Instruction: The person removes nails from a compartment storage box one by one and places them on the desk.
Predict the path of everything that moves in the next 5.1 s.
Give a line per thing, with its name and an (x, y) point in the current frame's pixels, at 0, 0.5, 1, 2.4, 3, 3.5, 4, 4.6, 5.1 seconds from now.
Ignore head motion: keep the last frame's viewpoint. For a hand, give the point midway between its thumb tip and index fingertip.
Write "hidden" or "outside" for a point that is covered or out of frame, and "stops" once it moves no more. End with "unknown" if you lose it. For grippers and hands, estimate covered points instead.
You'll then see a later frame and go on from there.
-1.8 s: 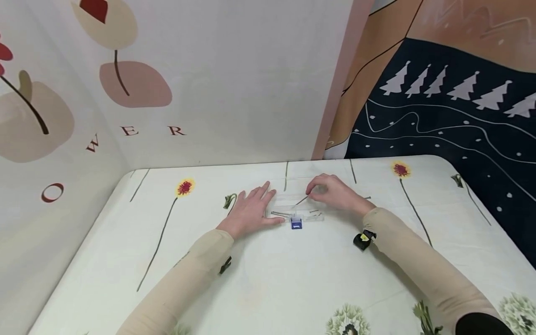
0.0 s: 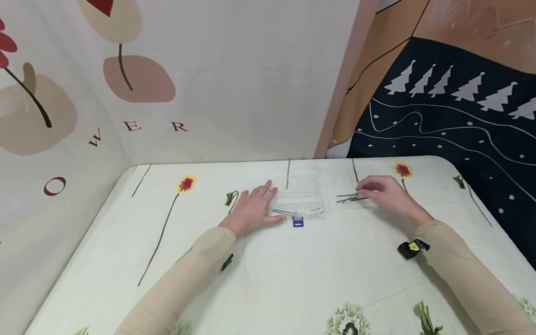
right hand: (351, 191) (359, 194) (356, 195) (300, 200) (285, 206) (282, 214) stops

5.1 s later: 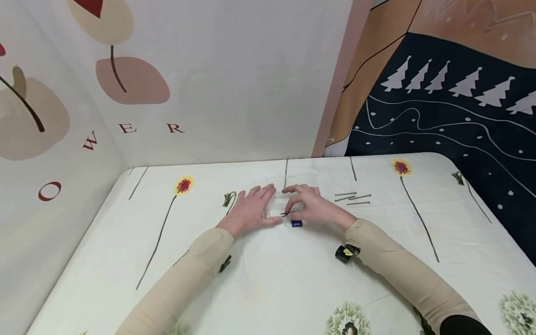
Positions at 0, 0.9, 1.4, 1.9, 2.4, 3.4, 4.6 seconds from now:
long metal nail: (286, 214) (297, 200) (317, 199) (330, 198) (335, 203) (345, 205) hidden
right hand: (280, 216) (288, 197) (308, 196) (323, 196) (330, 201) (338, 200) (300, 206)

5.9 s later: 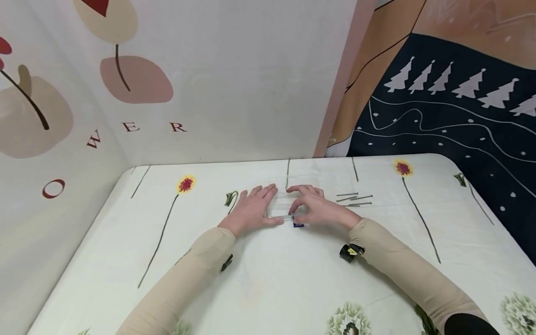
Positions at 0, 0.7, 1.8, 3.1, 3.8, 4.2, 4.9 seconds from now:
long metal nail: (283, 216) (284, 216) (293, 212) (325, 204) (346, 203) (354, 205) (359, 208)
right hand: (285, 220) (285, 217) (293, 211) (326, 202) (347, 202) (355, 203) (359, 205)

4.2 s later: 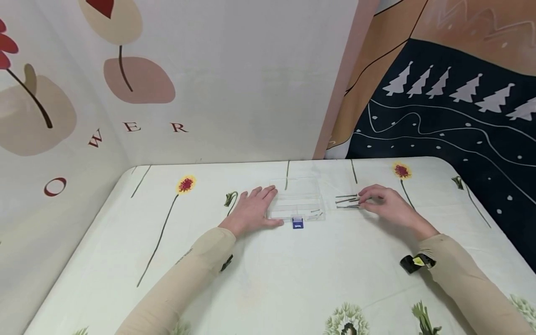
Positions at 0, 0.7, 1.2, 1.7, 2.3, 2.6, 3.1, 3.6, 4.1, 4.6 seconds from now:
right hand: (353, 205) (358, 206) (359, 204) (343, 202) (316, 203) (303, 207) (285, 215) (277, 220) stops

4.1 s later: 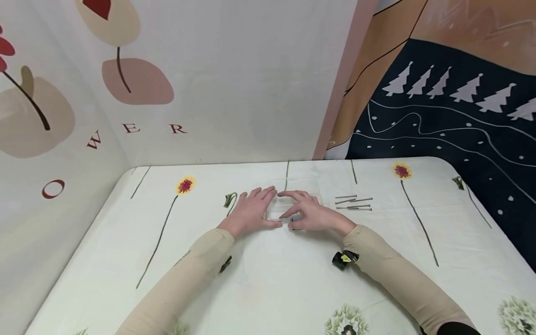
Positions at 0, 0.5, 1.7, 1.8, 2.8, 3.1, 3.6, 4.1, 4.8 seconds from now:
long metal nail: (281, 219) (281, 219) (287, 216) (292, 215) (320, 207) (336, 205) (357, 207) (370, 208) (364, 210)
right hand: (278, 223) (276, 224) (282, 215) (285, 213) (320, 204) (335, 203) (356, 206) (369, 209) (362, 211)

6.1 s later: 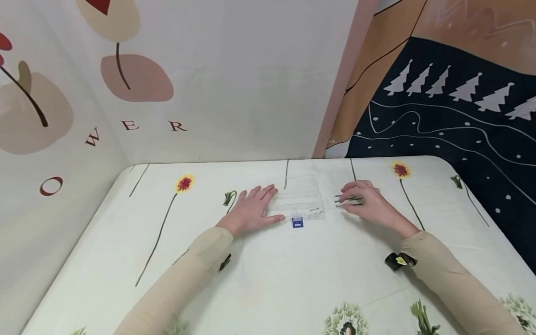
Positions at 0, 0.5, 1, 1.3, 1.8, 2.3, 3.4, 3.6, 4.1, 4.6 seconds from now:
small metal nail: (315, 209) (315, 209) (314, 212) (314, 213) (314, 216) (314, 215) (314, 214) (314, 213) (315, 208) (325, 201)
right hand: (335, 205) (314, 213) (309, 218) (309, 220) (308, 219) (307, 218) (307, 215) (306, 214) (309, 209) (320, 200)

